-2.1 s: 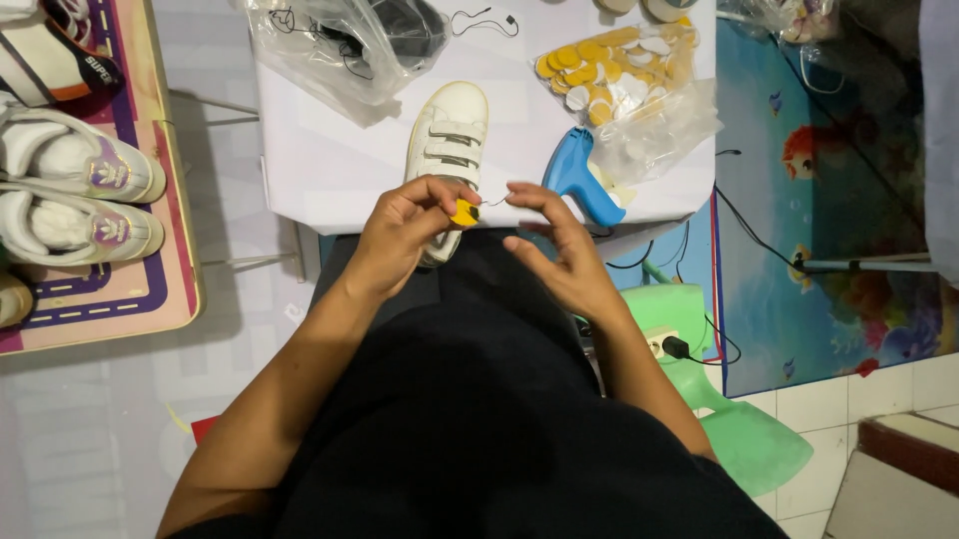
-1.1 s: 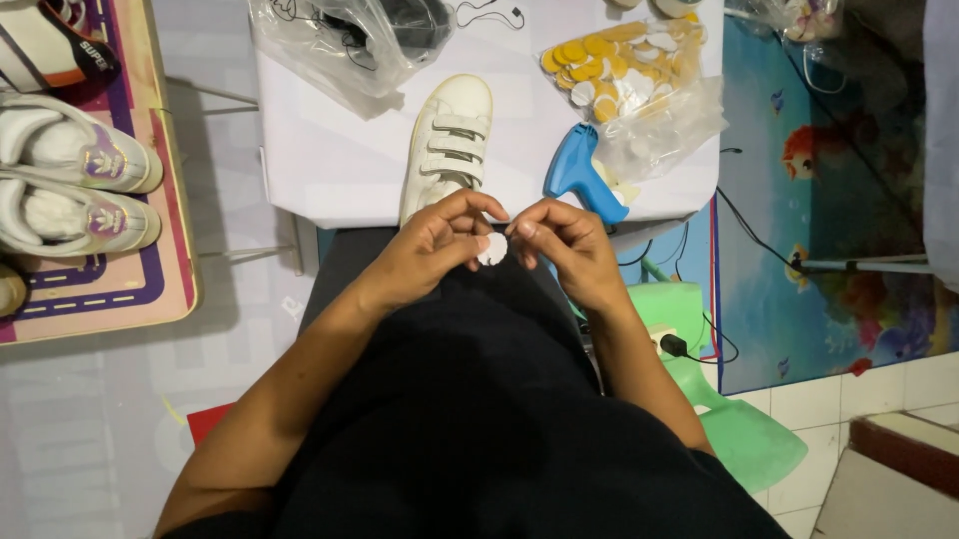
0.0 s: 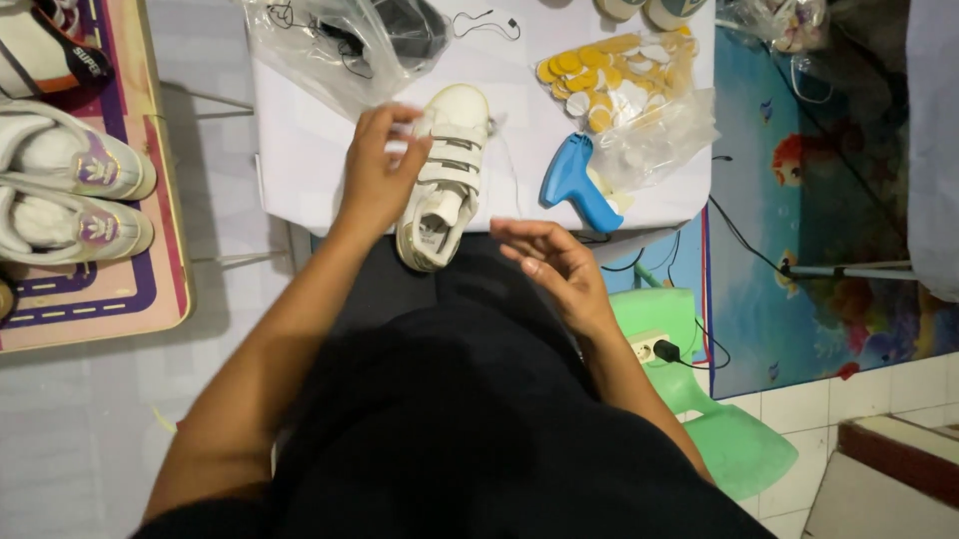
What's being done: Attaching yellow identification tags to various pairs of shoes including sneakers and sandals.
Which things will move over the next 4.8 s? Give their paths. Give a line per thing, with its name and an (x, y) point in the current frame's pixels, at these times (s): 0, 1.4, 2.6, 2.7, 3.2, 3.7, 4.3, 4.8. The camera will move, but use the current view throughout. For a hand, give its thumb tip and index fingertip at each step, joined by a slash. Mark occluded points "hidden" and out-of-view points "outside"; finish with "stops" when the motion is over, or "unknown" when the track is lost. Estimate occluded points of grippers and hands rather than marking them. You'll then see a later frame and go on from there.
white velcro-strap sneaker: (445, 175) (445, 175) (446, 180) (445, 180) (443, 183) (433, 191) stops
left hand: (431, 141)/(421, 115) (462, 161)/(469, 154) (454, 197)/(462, 175) (444, 188)/(463, 173) (451, 189)/(468, 175) (448, 208)/(453, 181) (446, 201)/(459, 177) (452, 202)/(458, 166)
right hand: (522, 260)/(511, 224) (474, 322)/(458, 303) (468, 307)/(454, 291) (468, 306)/(454, 287) (449, 285)/(444, 247) (477, 222)/(471, 205) (456, 212)/(457, 203) (473, 230)/(473, 227)

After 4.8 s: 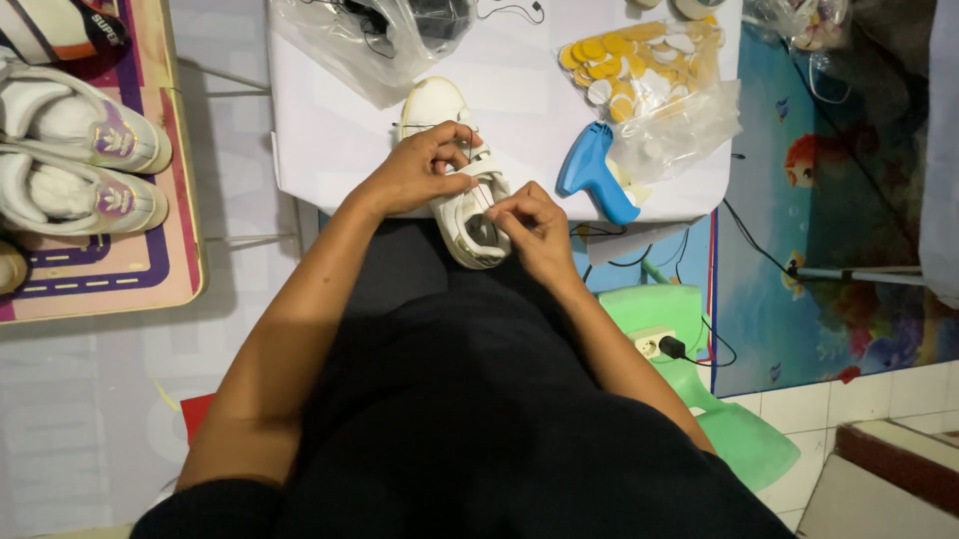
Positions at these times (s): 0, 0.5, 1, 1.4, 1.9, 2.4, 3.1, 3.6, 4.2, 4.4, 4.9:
round yellow-and-white tag with black string: hidden (456, 121) (460, 144) (455, 149) (454, 143) (463, 174) (479, 184) (474, 183) (469, 196) (470, 192) (469, 181)
left hand: (470, 186)/(476, 150) (478, 190)/(481, 143) (462, 176)/(467, 169) (442, 158)/(446, 147) (444, 160)/(451, 146) (452, 171)/(455, 153) (470, 200)/(478, 183) (468, 182)/(479, 175) (462, 178)/(464, 172) (461, 182)/(465, 174) (473, 192)/(475, 182)
right hand: (489, 216)/(489, 213) (513, 242)/(511, 247) (517, 250)/(517, 257) (521, 254)/(520, 262) (527, 254)/(524, 262) (548, 227)/(545, 237) (516, 217)/(518, 192) (511, 213)/(505, 205) (480, 203)/(471, 210) (481, 204)/(472, 214) (479, 204)/(473, 221)

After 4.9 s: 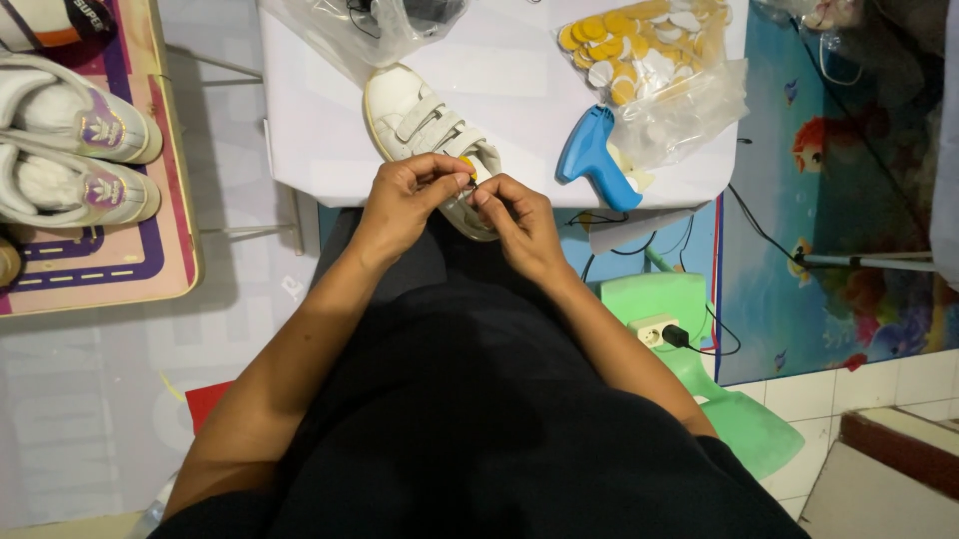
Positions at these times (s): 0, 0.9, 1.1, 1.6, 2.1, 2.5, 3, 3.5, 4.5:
round yellow-and-white tag with black string: (466, 168) (476, 186) (476, 186) (425, 155) (418, 156) (417, 158) stops
left hand: (470, 179)/(472, 169) (470, 191)/(478, 178) (471, 193)/(477, 181) (396, 123)/(401, 104) (358, 124)/(361, 112) (381, 149)/(367, 114) (430, 198)/(407, 174) (428, 201)/(424, 199) (438, 213)/(433, 210)
right hand: (477, 192)/(470, 210) (474, 197)/(470, 213) (474, 197)/(467, 209) (477, 215)/(493, 171) (471, 208)/(483, 181) stops

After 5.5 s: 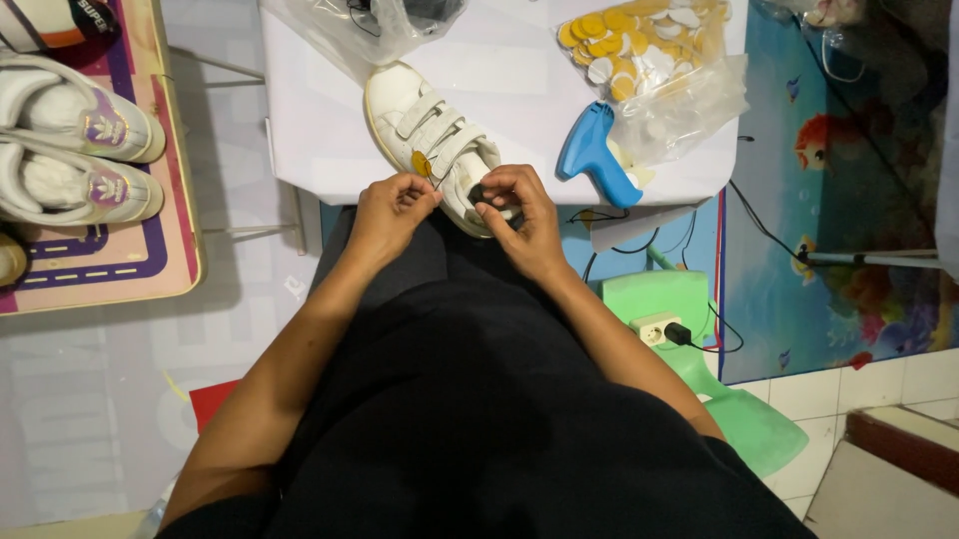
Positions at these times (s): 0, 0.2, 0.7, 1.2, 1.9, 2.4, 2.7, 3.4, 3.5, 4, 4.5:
round yellow-and-white tag with black string: (421, 165) (419, 163) (419, 163) (418, 159) (433, 152) (428, 152) (431, 156) (434, 153) (433, 152) (421, 147) (432, 148)
left hand: (435, 199)/(432, 196) (429, 190)/(425, 190) (421, 183)/(418, 174) (415, 168)/(416, 167) (422, 130)/(428, 123) (416, 142)/(428, 130) (457, 156)/(446, 139) (437, 134)/(438, 128) (432, 135)/(433, 130) (444, 157)/(444, 156) (452, 167)/(455, 163)

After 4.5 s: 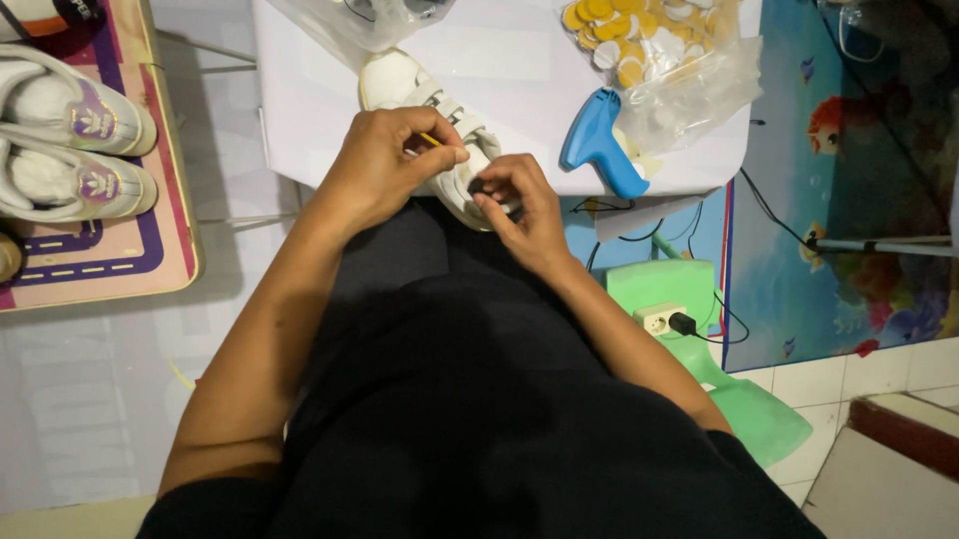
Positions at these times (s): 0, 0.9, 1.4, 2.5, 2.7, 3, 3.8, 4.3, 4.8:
round yellow-and-white tag with black string: (430, 141) (412, 139) (429, 141) (431, 141) (430, 141) (429, 141) (445, 135) (452, 149) (452, 149)
left hand: (452, 159)/(454, 155) (436, 150)/(435, 146) (417, 129)/(417, 128) (425, 155)/(423, 150) (415, 158)/(417, 152) (412, 158)/(410, 156) (394, 159)/(390, 157) (384, 171)/(387, 168) (427, 210)/(428, 204)
right hand: (477, 192)/(481, 174) (464, 172)/(463, 168) (458, 183)/(456, 146) (466, 146)/(450, 131) (458, 138)/(434, 117) (431, 156)/(430, 130) (456, 137)/(462, 140) (461, 151)/(466, 164) (463, 148)/(469, 163)

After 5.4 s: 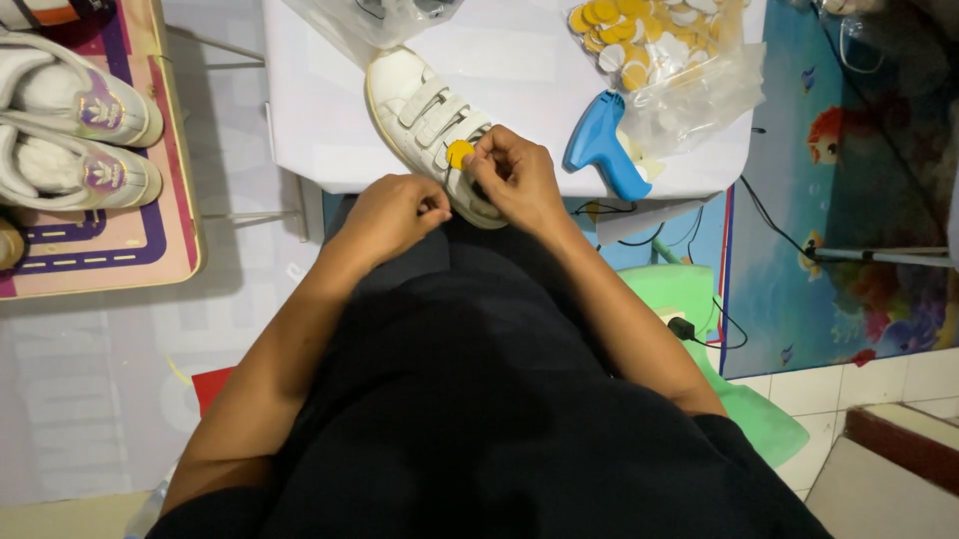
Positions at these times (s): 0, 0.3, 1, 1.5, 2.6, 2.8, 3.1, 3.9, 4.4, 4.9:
round yellow-and-white tag with black string: (460, 154) (457, 156) (465, 161) (464, 158) (423, 158) (424, 160) (428, 165) (430, 172) (423, 141) (430, 142)
left hand: (440, 216)/(441, 216) (415, 191)/(416, 186) (423, 222)/(421, 221) (405, 204)/(405, 202) (398, 177)/(397, 160) (414, 169)/(412, 155) (418, 172)/(414, 150) (417, 177)/(416, 174) (415, 146)/(409, 144) (415, 140)/(418, 135)

